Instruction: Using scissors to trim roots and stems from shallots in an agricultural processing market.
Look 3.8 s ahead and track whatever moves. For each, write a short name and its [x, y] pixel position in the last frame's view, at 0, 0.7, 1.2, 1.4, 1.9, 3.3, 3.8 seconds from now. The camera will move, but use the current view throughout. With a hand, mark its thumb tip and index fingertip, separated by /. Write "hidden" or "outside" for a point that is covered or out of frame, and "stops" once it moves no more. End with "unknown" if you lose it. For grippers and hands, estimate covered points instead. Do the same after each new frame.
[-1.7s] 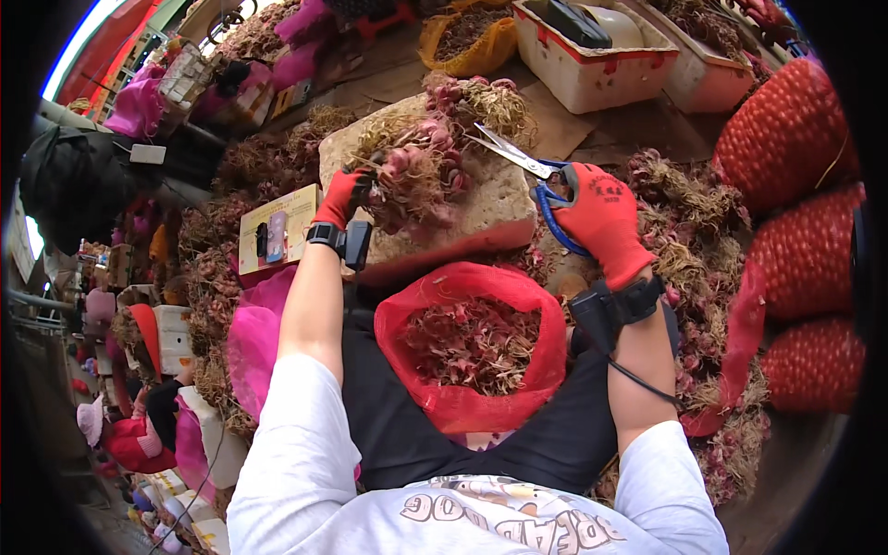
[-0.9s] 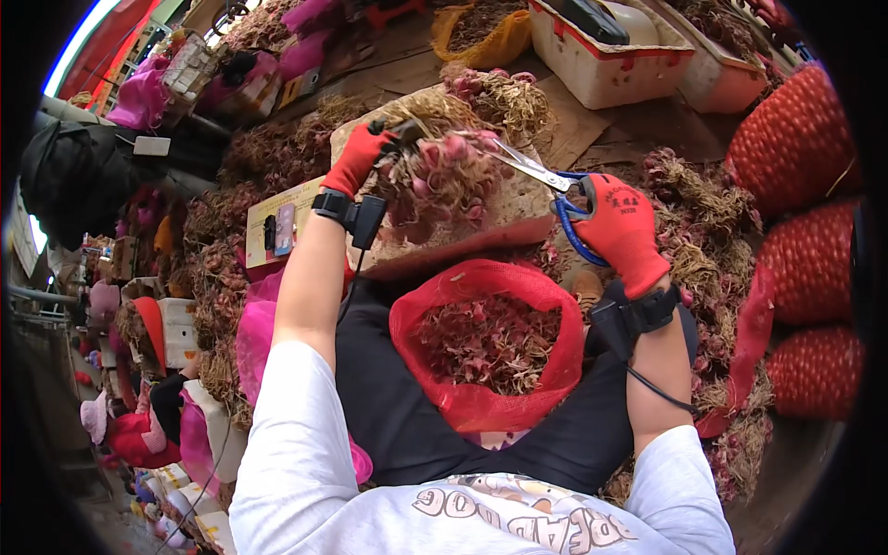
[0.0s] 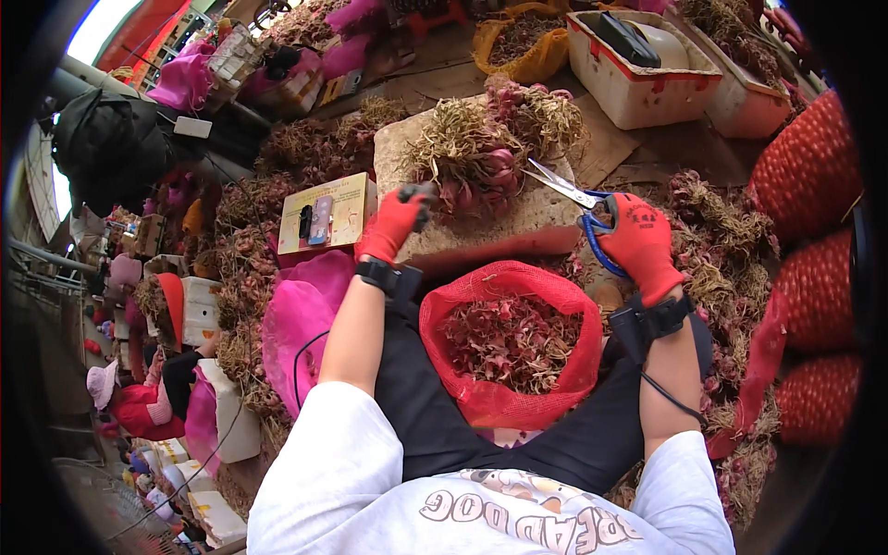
blue-handled scissors: [584, 201] [514, 219] [470, 225] [469, 221] [480, 216] [466, 226] [489, 222]
large shallot bunch with dry roots: [466, 160] [448, 155] [444, 166] [443, 167] [442, 163] [428, 176] [431, 169]
left hand: [421, 191]/[422, 194] [412, 206]/[417, 194] [420, 220]/[419, 212] [422, 223]/[421, 211] [403, 228]/[404, 207] [409, 242]/[410, 221] [416, 238]/[410, 223]
right hand: [586, 220]/[608, 204] [518, 236]/[528, 231] [468, 233]/[481, 245] [464, 230]/[478, 238] [480, 228]/[478, 232] [461, 230]/[475, 242] [480, 234]/[496, 232]

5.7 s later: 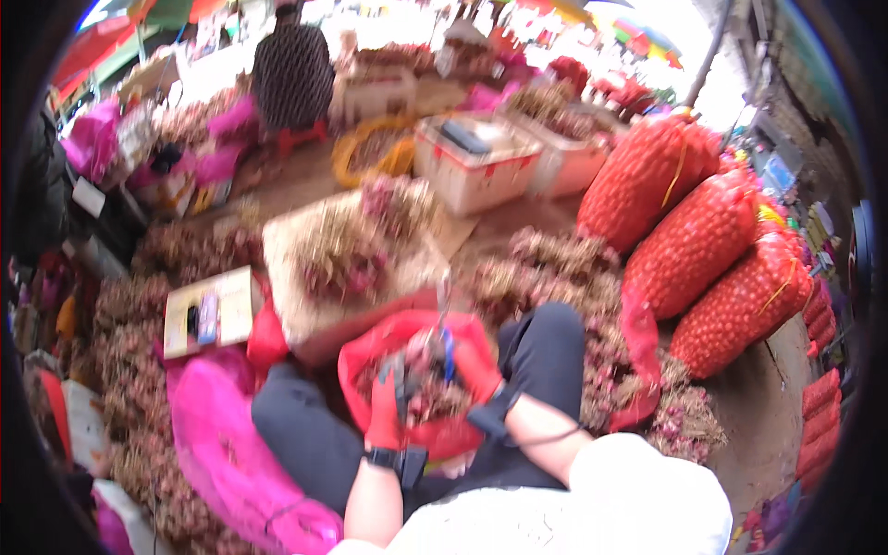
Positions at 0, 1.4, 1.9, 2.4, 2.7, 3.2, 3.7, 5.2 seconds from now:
blue-handled scissors: [445, 330] [445, 318] [454, 336] [446, 294] [445, 307] [424, 342] [446, 318] [437, 326]
small shallot cluster: [420, 352] [419, 342] [430, 358] [420, 320] [424, 335] [410, 361] [423, 337] [407, 363]
right hand: [430, 343]/[422, 345] [436, 337]/[424, 338] [448, 355]/[437, 355] [435, 319]/[423, 318] [447, 321]/[436, 332] [417, 370]/[422, 351] [438, 334]/[432, 341] [437, 342]/[428, 343]

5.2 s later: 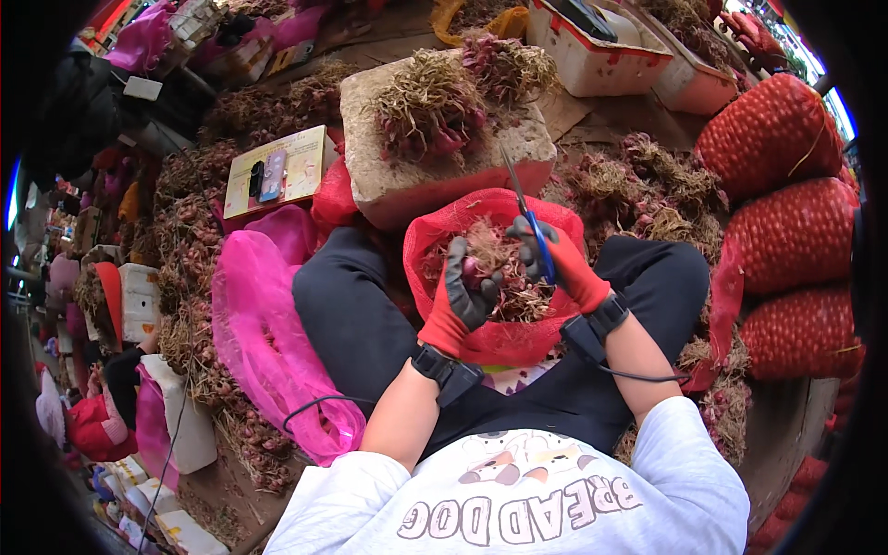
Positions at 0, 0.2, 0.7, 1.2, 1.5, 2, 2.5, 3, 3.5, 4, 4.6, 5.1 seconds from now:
blue-handled scissors: [529, 218] [532, 251] [523, 289] [528, 289] [528, 292] [527, 289] [522, 290] [506, 296] [510, 311] [540, 314] [546, 278] [539, 294]
small shallot cluster: [484, 254] [449, 250] [459, 247] [468, 251] [469, 253] [469, 235] [474, 255] [467, 269] [478, 264] [494, 283] [487, 262] [488, 272]
left hand: [459, 243]/[487, 243] [420, 237]/[465, 241] [430, 240]/[440, 234] [448, 244]/[452, 240] [455, 249]/[453, 241] [458, 232]/[453, 229] [463, 251]/[457, 249] [457, 252]/[457, 260] [474, 258]/[475, 255] [476, 260]/[485, 263] [466, 246]/[475, 252] [464, 254]/[471, 262]
right hand: [524, 238]/[513, 236] [531, 267]/[544, 249] [519, 313]/[534, 300] [525, 313]/[543, 301] [525, 312]/[544, 304] [526, 309]/[542, 299] [516, 309]/[532, 307] [504, 303]/[523, 314] [510, 333]/[527, 322] [538, 337]/[558, 324] [553, 302]/[568, 283] [542, 313]/[559, 300]

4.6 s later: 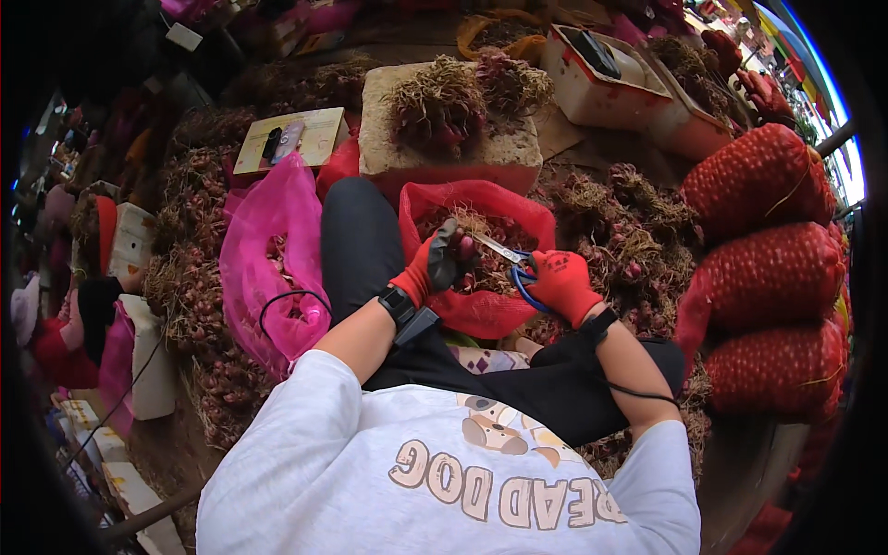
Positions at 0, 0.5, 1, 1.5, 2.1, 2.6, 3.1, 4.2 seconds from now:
left hand: [450, 220]/[457, 227] [447, 230]/[453, 238] [450, 232]/[458, 235] [448, 227]/[457, 231] [444, 230]/[453, 231] [449, 230]/[459, 234] [446, 231]/[463, 232] [465, 253]/[455, 213]
right hand: [520, 281]/[536, 267] [509, 292]/[526, 285] [512, 287]/[510, 294] [515, 293]/[533, 285] [516, 292]/[523, 287] [525, 294]/[538, 276] [520, 291]/[533, 283] [515, 293]/[534, 284]

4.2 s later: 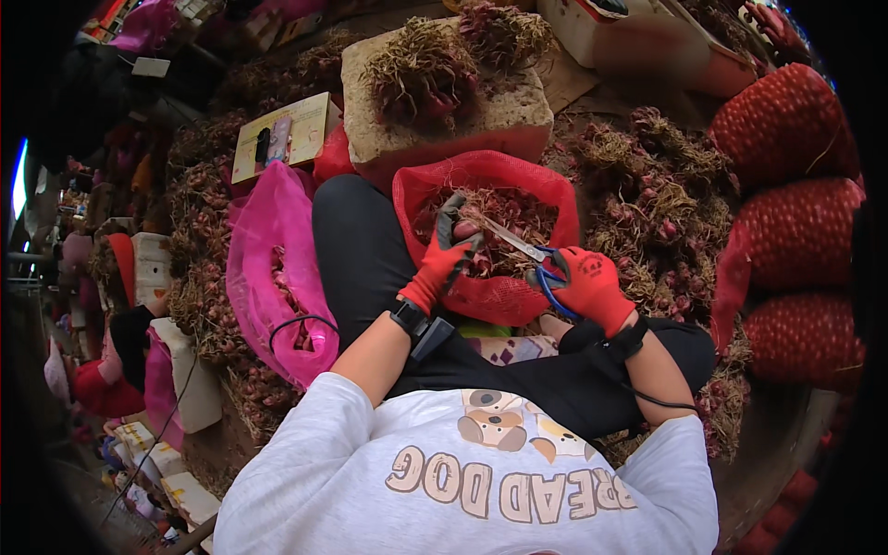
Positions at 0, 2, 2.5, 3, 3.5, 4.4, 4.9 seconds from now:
blue-handled scissors: [538, 257] [558, 246] [530, 270] [514, 231] [540, 227] [535, 224] [573, 214]
small shallot cluster: [468, 225] [469, 229] [473, 231] [496, 246] [498, 244] [491, 249] [482, 237]
left hand: [476, 238]/[460, 194] [483, 252]/[461, 206] [488, 248]/[460, 199] [501, 275]/[497, 220] [490, 247]/[487, 217] [479, 244]/[488, 248] [481, 245]/[491, 239]
right hand: [535, 281]/[557, 267] [551, 273]/[566, 257] [519, 283]/[531, 282] [494, 254]/[503, 242] [521, 243]/[519, 240] [514, 246]/[507, 233] [551, 230]/[545, 218]

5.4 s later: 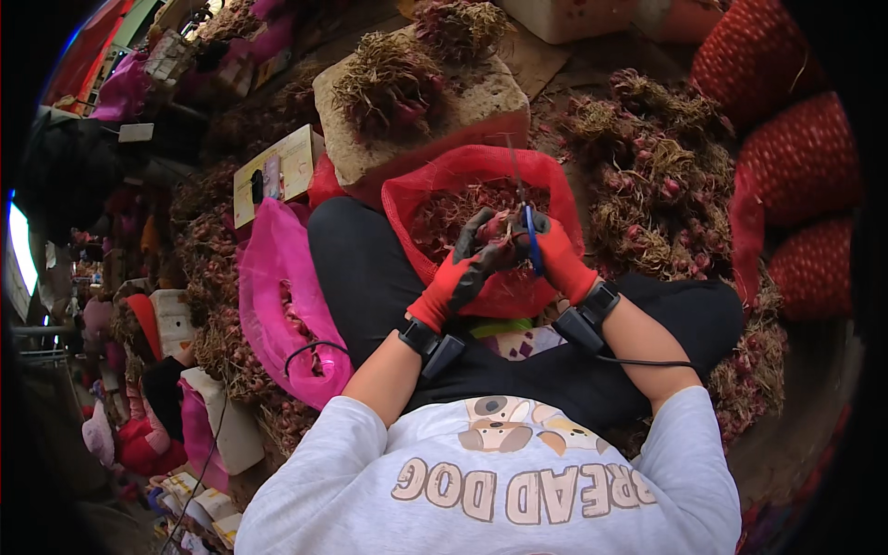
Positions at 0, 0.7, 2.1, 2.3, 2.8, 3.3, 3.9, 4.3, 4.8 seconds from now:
blue-handled scissors: [526, 210] [518, 219] [518, 216] [511, 223] [502, 219] [512, 213] [510, 220] [517, 214] [525, 201]
small shallot cluster: [494, 234] [491, 233] [494, 254] [493, 252] [484, 244] [488, 255] [496, 264] [500, 256] [502, 246]
left hand: [485, 234]/[494, 216] [483, 234]/[488, 214] [498, 279]/[487, 241] [490, 268]/[483, 251] [468, 249]/[472, 244] [469, 246]/[480, 246] [484, 286]/[483, 277] [499, 273]/[494, 262] [489, 256]/[497, 260]
right hand: [516, 231]/[510, 222] [512, 238]/[503, 231] [512, 221]/[499, 226] [507, 237]/[502, 244] [489, 247]/[480, 242] [495, 235]/[487, 226] [493, 243]/[494, 234] [499, 233]/[497, 224] [506, 225]/[497, 218]

